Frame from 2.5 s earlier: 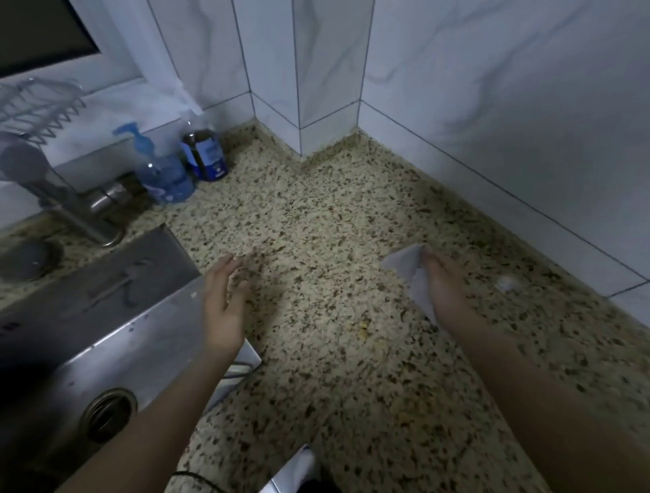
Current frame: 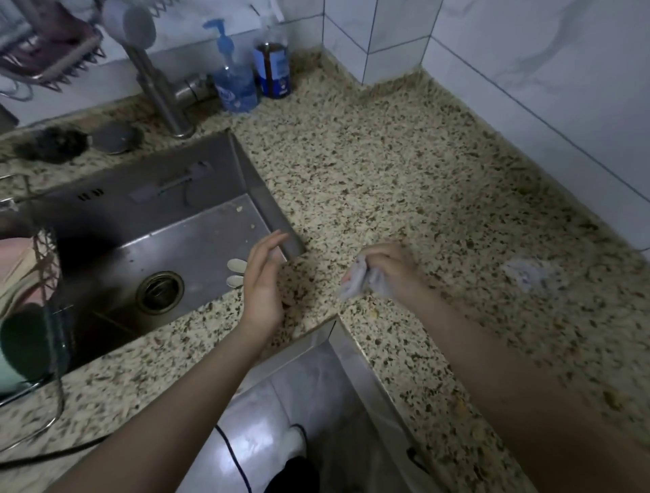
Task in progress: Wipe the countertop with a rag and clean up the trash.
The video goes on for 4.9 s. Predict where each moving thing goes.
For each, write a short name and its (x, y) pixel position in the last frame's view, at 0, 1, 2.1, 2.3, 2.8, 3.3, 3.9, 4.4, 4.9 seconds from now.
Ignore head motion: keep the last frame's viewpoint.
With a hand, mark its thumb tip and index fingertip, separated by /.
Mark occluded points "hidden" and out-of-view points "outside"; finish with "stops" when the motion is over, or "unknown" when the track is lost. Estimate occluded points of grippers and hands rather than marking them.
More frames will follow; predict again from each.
light grey rag: (364, 281) (571, 478) (585, 270) (538, 283) (566, 385) outside outside (635, 350) (603, 465)
left hand: (278, 248)/(289, 234) (430, 325)/(446, 318) (495, 305)/(481, 280) (487, 306)/(479, 279) (492, 305)/(481, 278) (496, 308)/(482, 277) (501, 306)/(481, 276) (498, 308)/(482, 276) (535, 334)/(525, 298)
right hand: (371, 266)/(371, 285) (527, 453)/(552, 477) (607, 254)/(598, 275) (538, 262)/(540, 280) (549, 353)/(558, 379) outside outside (646, 335)/(625, 339) (593, 428)/(620, 470)

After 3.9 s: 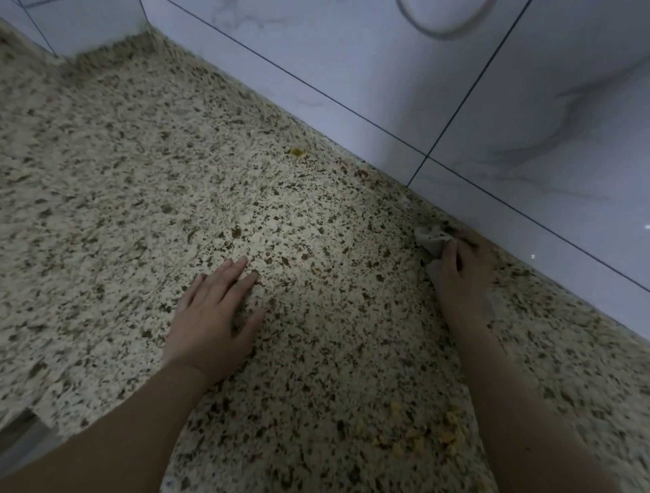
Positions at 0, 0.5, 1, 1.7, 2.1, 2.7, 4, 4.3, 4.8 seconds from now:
light grey rag: (441, 259) (417, 293) (389, 451) (531, 390) (500, 460) outside (455, 490) (390, 422) (355, 491)
pile of yellow crumbs: (421, 432) (421, 432) (421, 432) (421, 432) (421, 432) outside outside outside outside
left hand: (261, 304)/(253, 268) (263, 306)/(254, 268) (296, 326)/(298, 280) (350, 335)/(360, 303) (347, 336)/(358, 303) (316, 396)/(325, 348) (291, 397)/(314, 357) (292, 395)/(313, 358) (298, 413)/(314, 359)
right hand: (453, 243)/(439, 246) (423, 273)/(406, 286) (381, 405)/(399, 453) (556, 378)/(535, 402) (522, 436)/(508, 470) outside (506, 480)/outside (419, 405)/(401, 430) (363, 438)/outside

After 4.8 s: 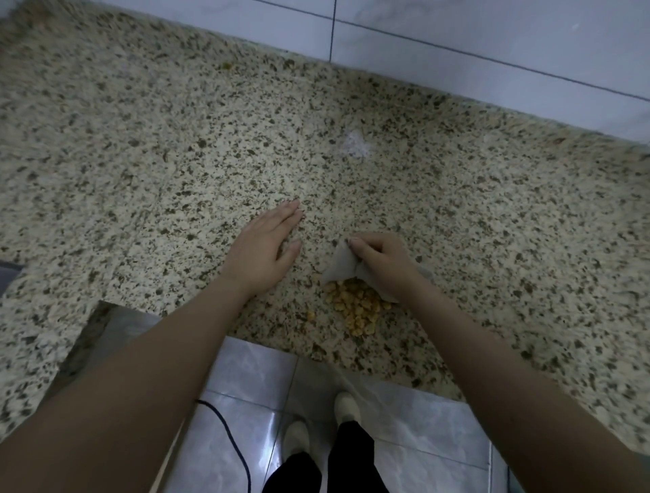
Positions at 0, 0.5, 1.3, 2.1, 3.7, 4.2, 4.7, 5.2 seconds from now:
light grey rag: (355, 267) (432, 243) outside hidden hidden outside outside outside
left hand: (300, 239)/(300, 208) (308, 223)/(304, 201) unknown
right hand: (351, 238)/(367, 261) (452, 194)/(423, 200) unknown

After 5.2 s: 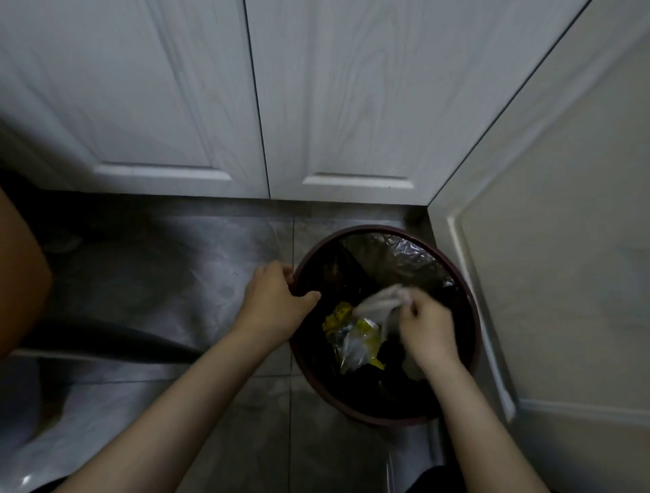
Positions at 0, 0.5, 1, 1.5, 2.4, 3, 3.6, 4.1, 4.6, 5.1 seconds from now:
light grey rag: (386, 310) (403, 299) (434, 297) hidden hidden hidden hidden hidden hidden hidden
round dark brown trash bin: (384, 325) (395, 323) (358, 300) hidden hidden hidden hidden hidden hidden hidden
left hand: (319, 291)/(294, 271) (310, 318)/(314, 311) (259, 337)/(261, 313) unknown
right hand: (405, 292)/(395, 291) (419, 282)/(404, 276) (488, 267)/(438, 256) unknown

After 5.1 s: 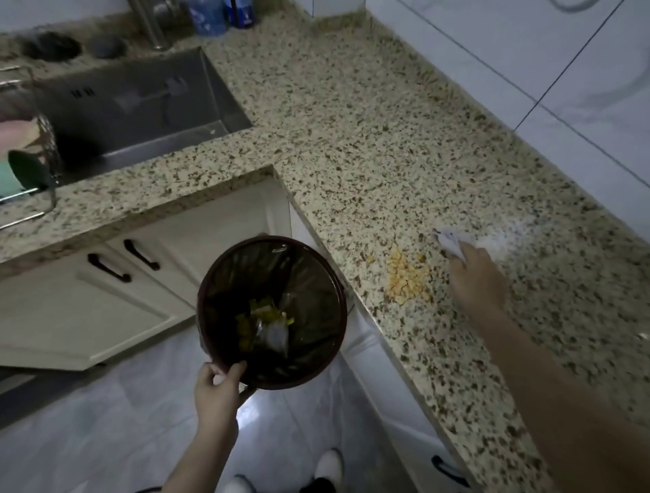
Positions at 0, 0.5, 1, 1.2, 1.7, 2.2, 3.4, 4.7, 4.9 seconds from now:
light grey rag: (453, 247) (431, 251) (402, 236) (391, 235) (271, 332) (293, 323) (295, 334) outside outside
round dark brown trash bin: (272, 312) (277, 322) (283, 315) (283, 316) (281, 316) (278, 312) (243, 326) outside outside
pile of yellow crumbs: (406, 276) (406, 276) (381, 265) (373, 266) hidden hidden hidden hidden hidden
left hand: (242, 364)/(228, 377) (250, 378)/(241, 387) (255, 370)/(250, 364) (255, 372)/(252, 365) (252, 369)/(247, 365) (248, 362)/(243, 359) (209, 376)/(194, 385) outside outside
right hand: (458, 256)/(459, 243) (431, 256)/(429, 245) (404, 249)/(398, 240) (395, 249)/(391, 236) (277, 326)/(276, 325) (300, 305)/(301, 304) (309, 307)/(314, 290) outside outside

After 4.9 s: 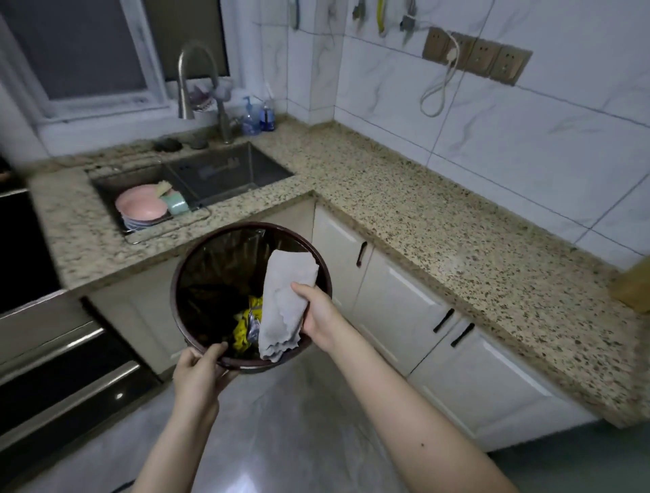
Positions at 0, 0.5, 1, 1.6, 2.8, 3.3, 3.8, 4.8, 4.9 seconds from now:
light grey rag: (285, 303) outside outside hidden outside outside outside hidden hidden
round dark brown trash bin: (251, 297) outside outside hidden outside outside outside hidden hidden
left hand: (222, 345)/(205, 358) outside outside unknown
right hand: (289, 285)/(285, 280) outside outside unknown

